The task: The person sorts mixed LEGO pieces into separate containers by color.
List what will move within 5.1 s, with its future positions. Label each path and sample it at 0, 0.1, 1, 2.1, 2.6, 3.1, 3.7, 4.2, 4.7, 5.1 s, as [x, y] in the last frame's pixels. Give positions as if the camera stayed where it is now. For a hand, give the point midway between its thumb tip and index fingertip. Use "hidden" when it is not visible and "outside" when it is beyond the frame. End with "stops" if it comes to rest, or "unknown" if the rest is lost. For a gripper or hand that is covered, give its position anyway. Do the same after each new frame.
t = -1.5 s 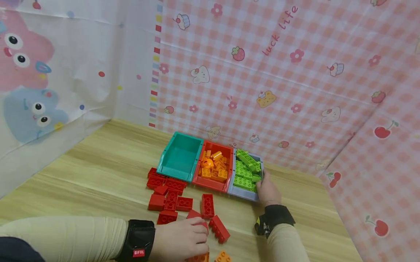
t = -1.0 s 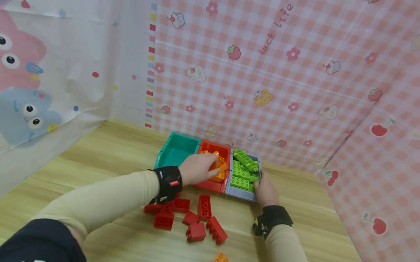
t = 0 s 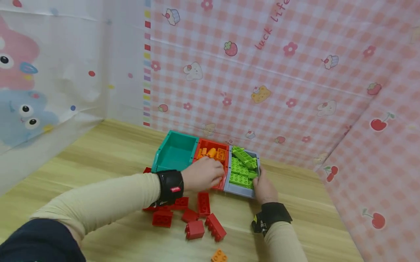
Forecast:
left hand: [221, 177] [217, 210] unknown

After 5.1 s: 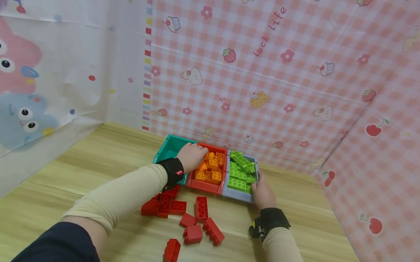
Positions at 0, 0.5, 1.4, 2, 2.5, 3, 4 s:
long red brick: [213, 231] [213, 231] [213, 231] [206, 231] [199, 184] [170, 168] [177, 172]
left hand: [205, 156] [196, 152] [165, 158] [162, 154] stops
right hand: [254, 174] [254, 173] [236, 192] [214, 227] [201, 189] [177, 169] [195, 202]

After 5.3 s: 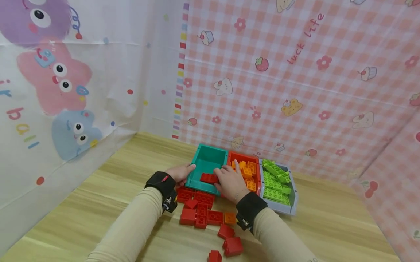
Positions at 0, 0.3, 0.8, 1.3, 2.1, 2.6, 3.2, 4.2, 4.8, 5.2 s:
tall red square block: [232, 247] [232, 247] [232, 243] [223, 186] [216, 173] stops
tall red square block: [188, 217] [188, 217] [188, 217] [188, 217] [188, 217] [188, 217] [188, 217] [205, 171] stops
right hand: [213, 178] [212, 179] [222, 237] [216, 183] [213, 170] [210, 174] [186, 215] [201, 168] [202, 158] [208, 181]

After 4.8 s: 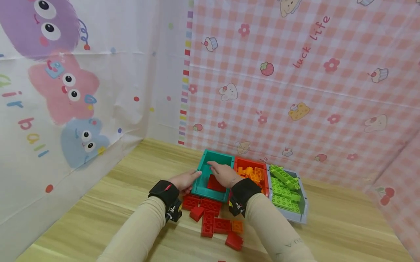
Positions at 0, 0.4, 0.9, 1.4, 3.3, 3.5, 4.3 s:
orange square brick: [238, 226] [238, 226] [238, 226] [238, 226] [238, 226] [238, 226] [248, 217]
red rectangular brick: [222, 226] [222, 226] [222, 225] [223, 169] [221, 176] stops
right hand: [208, 164] [215, 188] [219, 224] [218, 169] [298, 187] stops

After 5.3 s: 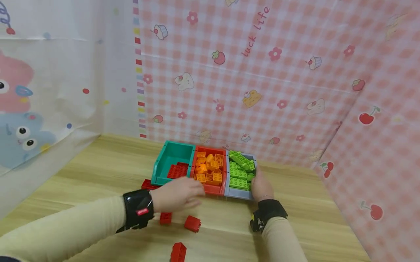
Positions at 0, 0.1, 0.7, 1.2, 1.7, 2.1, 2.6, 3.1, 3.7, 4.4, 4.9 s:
chunky red brick: [178, 253] [178, 253] [180, 196] [167, 168] [167, 170] [164, 172] stops
red rectangular brick: [149, 193] [149, 193] [149, 193] [149, 193] [149, 193] [149, 193] [150, 193] [162, 167] [165, 166] [168, 164] [168, 164]
left hand: [203, 197] [198, 225] [179, 199] [165, 171] [169, 170] [165, 172] [145, 195] [157, 171] [174, 158] [163, 158] [148, 183]

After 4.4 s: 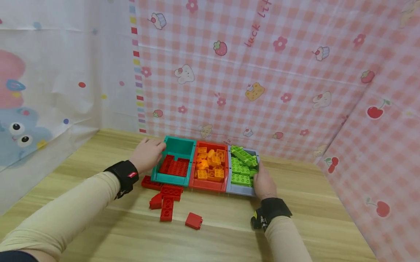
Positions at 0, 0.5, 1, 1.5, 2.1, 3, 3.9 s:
long red brick: [152, 183] [151, 184] [166, 169] [179, 156] [181, 148] [184, 155] [184, 155]
left hand: [163, 153] [148, 179] unknown

